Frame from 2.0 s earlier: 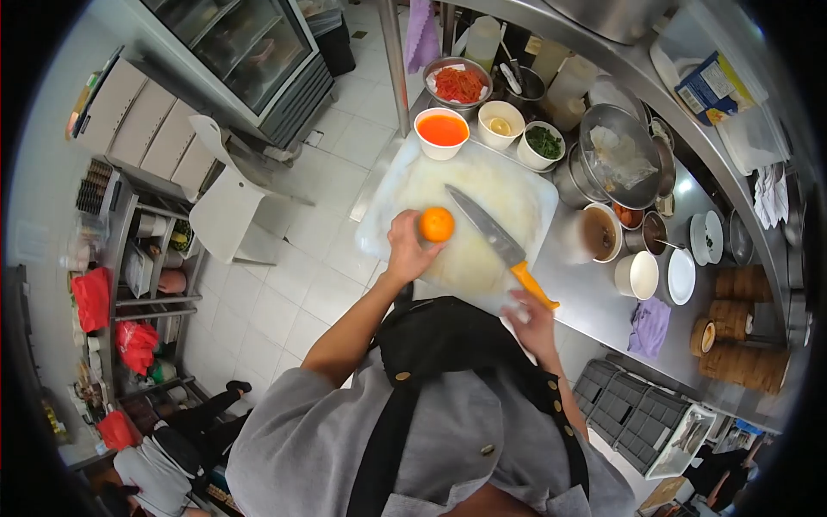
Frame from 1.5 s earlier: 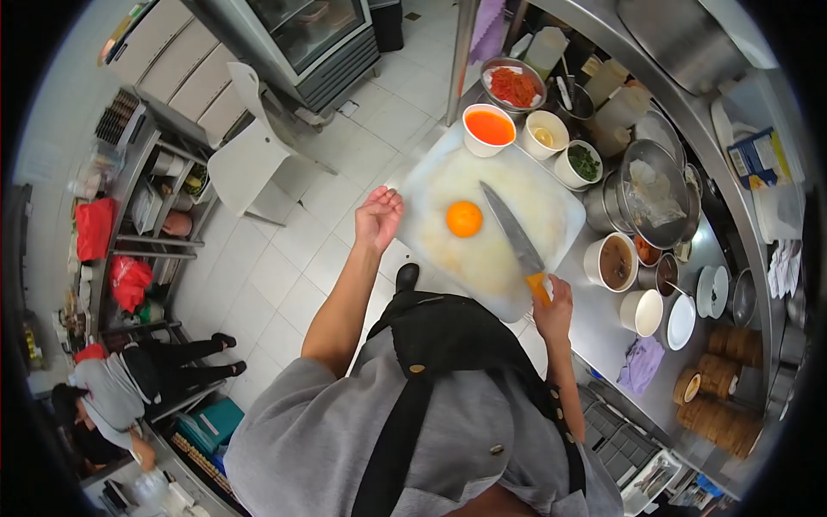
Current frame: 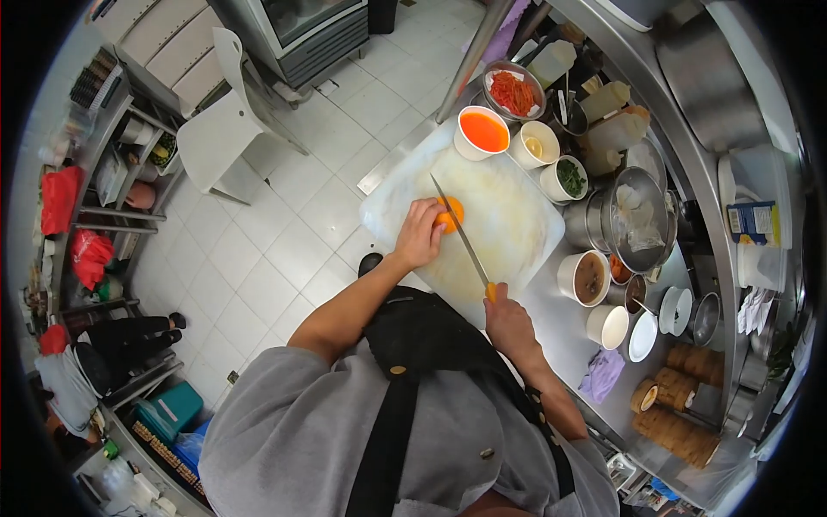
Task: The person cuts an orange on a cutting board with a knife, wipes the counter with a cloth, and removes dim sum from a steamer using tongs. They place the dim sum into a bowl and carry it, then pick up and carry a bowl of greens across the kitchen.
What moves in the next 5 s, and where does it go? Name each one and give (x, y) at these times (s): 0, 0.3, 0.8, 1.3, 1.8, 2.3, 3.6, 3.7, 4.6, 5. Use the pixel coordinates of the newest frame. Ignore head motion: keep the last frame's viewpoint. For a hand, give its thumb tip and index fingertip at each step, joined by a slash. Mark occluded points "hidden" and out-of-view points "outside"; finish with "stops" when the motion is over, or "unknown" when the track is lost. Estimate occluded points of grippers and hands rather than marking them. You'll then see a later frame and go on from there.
orange: (448, 215) (448, 214) (449, 214) (482, 213) (482, 213) (481, 214) (469, 235) stops
orange half: hidden hidden hidden (445, 224) (519, 164) (539, 145) stops
orange-handled knife: (470, 252) (460, 230) (459, 233) (512, 256) (543, 283) (536, 303) (505, 289) (508, 282) (495, 269) (494, 266)
left hand: (441, 224)/(444, 208) (441, 225)/(443, 208) (439, 227)/(444, 209) (452, 233)/(453, 203) (537, 189)/(542, 144) (466, 213)/(492, 200) (467, 241)/(476, 224) stops
right hand: (486, 302)/(500, 297) (478, 279)/(491, 271) (475, 281)/(487, 273) (509, 305)/(522, 300) (517, 334)/(527, 330) (510, 349)/(521, 344) (496, 335)/(506, 328) (500, 329)/(510, 322) (484, 323)/(498, 314) (486, 319)/(499, 313)

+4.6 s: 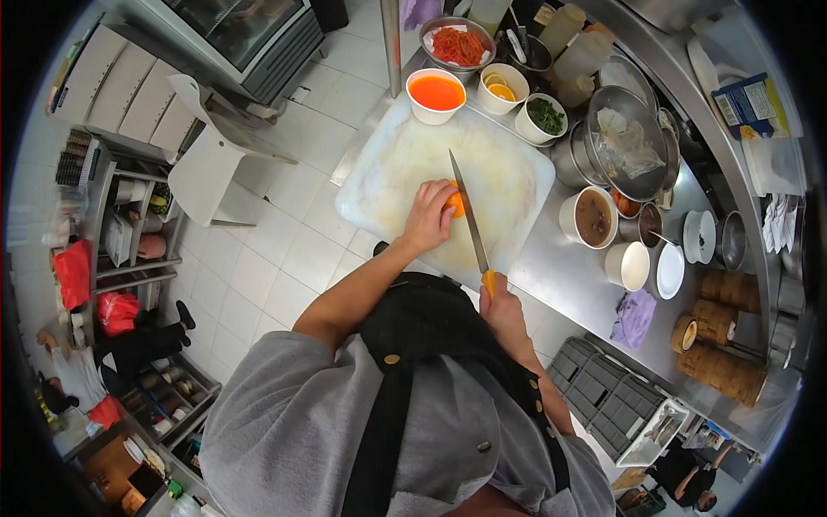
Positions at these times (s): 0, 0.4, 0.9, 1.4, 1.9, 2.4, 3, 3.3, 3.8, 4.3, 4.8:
orange: (455, 204) (454, 204) (452, 200) (453, 201) (453, 203) (453, 204) (451, 203) (451, 203) (451, 202) (446, 185) (432, 194)
orange slices: hidden hidden hidden hidden (465, 197) (465, 197) (465, 197) (465, 197) (465, 197) (465, 197) (480, 225)
orange-handled knife: (474, 230) (473, 227) (472, 229) (474, 246) (479, 231) (470, 231) (466, 215) (465, 221) (483, 286) (524, 281) (518, 277)
left hand: (450, 208)/(455, 189) (448, 208)/(454, 189) (446, 209)/(452, 187) (447, 209)/(453, 187) (445, 211)/(451, 190) (445, 211)/(451, 190) (445, 213)/(452, 192) (445, 212)/(450, 191) (449, 213)/(452, 189) (446, 201)/(463, 175) (470, 234)/(473, 212)
right hand: (482, 289)/(495, 276) (483, 284)/(496, 275) (482, 281)/(498, 271) (482, 301)/(495, 293) (484, 293)/(498, 284) (478, 290)/(491, 280) (474, 274)/(490, 263) (473, 272)/(488, 260) (496, 345)/(508, 339) (518, 340)/(531, 334) (514, 333)/(525, 331)

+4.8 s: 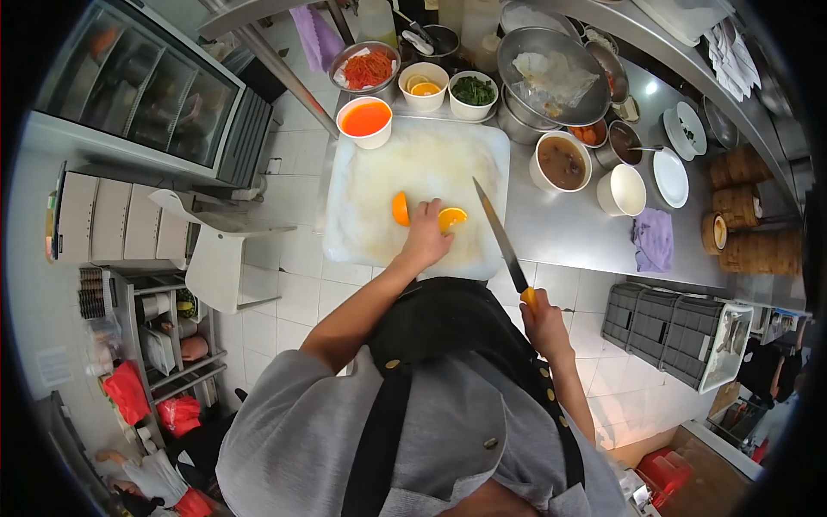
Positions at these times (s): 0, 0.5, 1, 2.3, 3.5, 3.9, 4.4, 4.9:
orange slices: (452, 218) (449, 220) (449, 219) (473, 174) (475, 153) stops
orange-handled knife: (507, 251) (486, 237) (454, 219) (544, 241) (593, 285) (646, 322) (644, 289) (579, 226)
purple cloth: (653, 239) (653, 239) (653, 239) (653, 239) (653, 239) (655, 240) (465, 221) (464, 234)
left hand: (447, 230)/(441, 209) (437, 235)/(437, 216) (437, 235)/(437, 215) (471, 182)/(456, 161) (522, 179)/(521, 176) (662, 263)/(674, 251) (462, 228)/(454, 210) (468, 258)/(475, 246)
right hand: (524, 305)/(534, 299) (496, 286)/(508, 273) (465, 270)/(478, 258) (549, 300)/(558, 290) (587, 333)/(594, 325) (623, 357)/(620, 361) (624, 329)/(624, 328) (569, 286)/(567, 284)

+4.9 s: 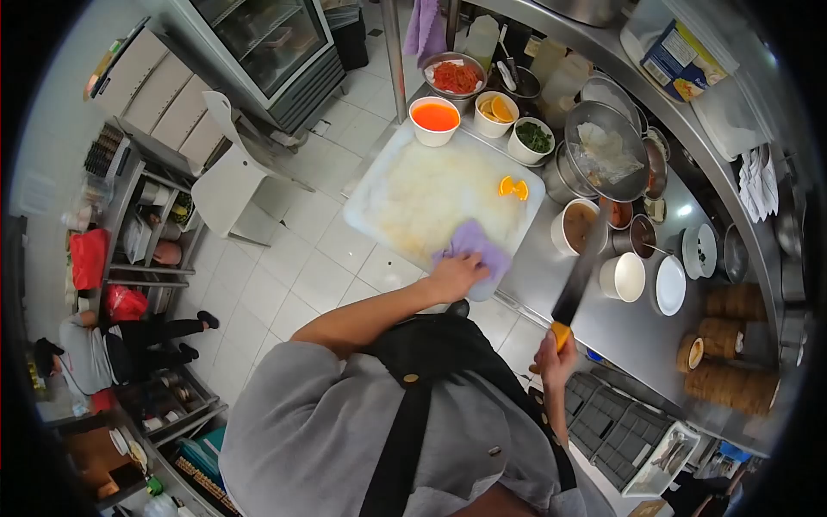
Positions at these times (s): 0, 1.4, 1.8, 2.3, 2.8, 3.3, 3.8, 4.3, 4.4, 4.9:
orange-handled knife: (576, 287) (458, 201) (463, 212) stops
purple cloth: (474, 253) (296, 198) (405, 318) (482, 331) (626, 401) (662, 404) (694, 382) (666, 375) (658, 371) (645, 347)
left hand: (471, 273)/(481, 266) (312, 207)/(310, 192) (393, 283)/(416, 279) (476, 317)/(470, 320) (625, 389)/(630, 385) (687, 409)/(680, 410) (714, 334)/(713, 331) (633, 374)/(639, 372) (626, 362)/(630, 359) (632, 332)/(630, 315)
right hand: (550, 333)/(549, 331) (471, 236)/(479, 215) (406, 251)/(378, 228) (493, 344)/(501, 326) (638, 405)/(639, 400) (651, 411)/(663, 404) (698, 409)/(699, 407) (656, 417)/(659, 413) (654, 411)/(658, 407) (639, 412)/(642, 404)

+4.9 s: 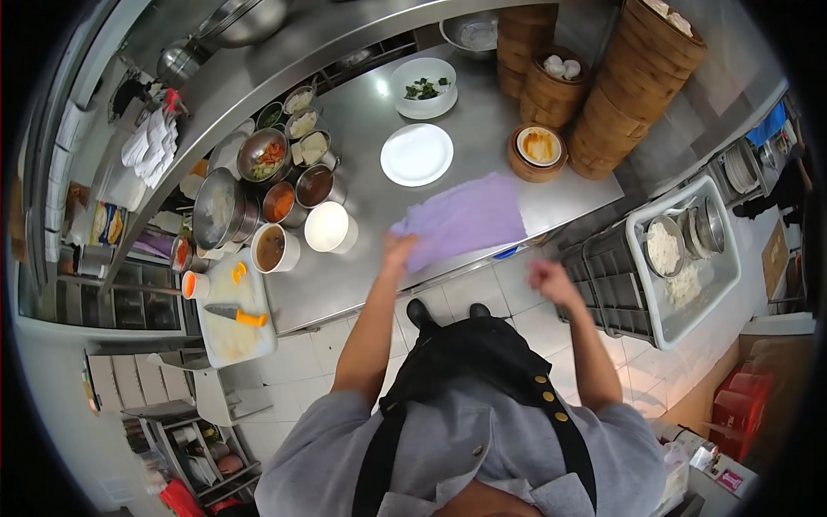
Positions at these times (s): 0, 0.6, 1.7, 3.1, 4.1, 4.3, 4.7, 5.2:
purple cloth: (463, 221) (472, 217) (306, 300) (287, 302) stops
large steel bowl: (215, 208) (215, 208) (215, 208) (214, 211) (211, 311) (194, 344) (172, 290) (153, 238)
left hand: (417, 236)/(404, 225) (478, 232)/(477, 209) (313, 306)/(299, 290) (405, 477)/(409, 473) (217, 386)/(217, 379) (229, 394)/(233, 387) (226, 418)/(230, 419) (174, 341)/(177, 341)
right hand: (527, 281)/(525, 268) (531, 335)/(532, 327) (521, 326)/(520, 325) (189, 209)/(189, 193) (193, 314)/(190, 310) (180, 337)/(178, 338) (165, 292)/(166, 292) (148, 235)/(149, 237)

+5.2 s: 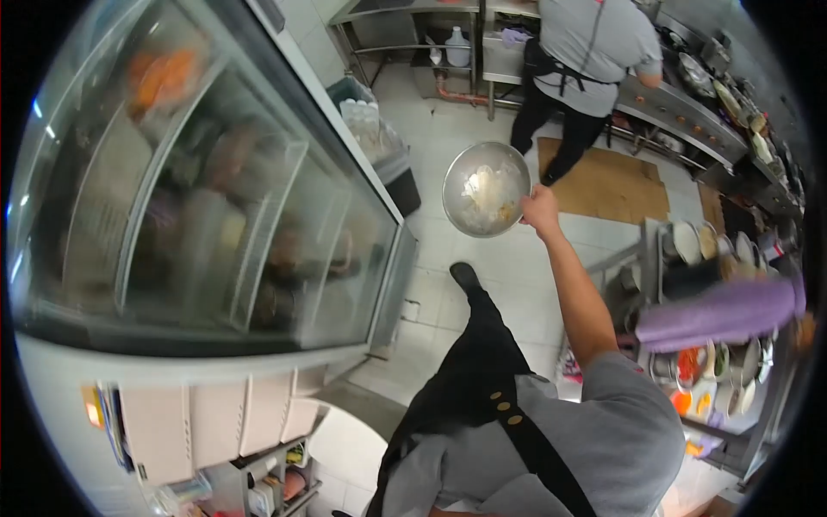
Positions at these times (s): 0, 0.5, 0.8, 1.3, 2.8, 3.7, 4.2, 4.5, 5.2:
large steel bowl: (487, 189) (367, 106) (382, 102) (442, 143) (759, 371) stops
left hand: (397, 394)/(389, 386) (400, 357)/(394, 362) (407, 353)/(404, 360) (402, 317)/(394, 310) (514, 464)/(515, 455) outside/(547, 513) outside/(674, 513) outside (487, 474)/(479, 460)
right hand: (525, 195)/(528, 202) (384, 91)/(385, 92) (391, 82)/(394, 83) (475, 131)/(473, 132) (583, 497)/(584, 491) (583, 516)/(588, 512) (731, 482)/(737, 473) (712, 492)/(716, 484) (594, 496)/(597, 480)

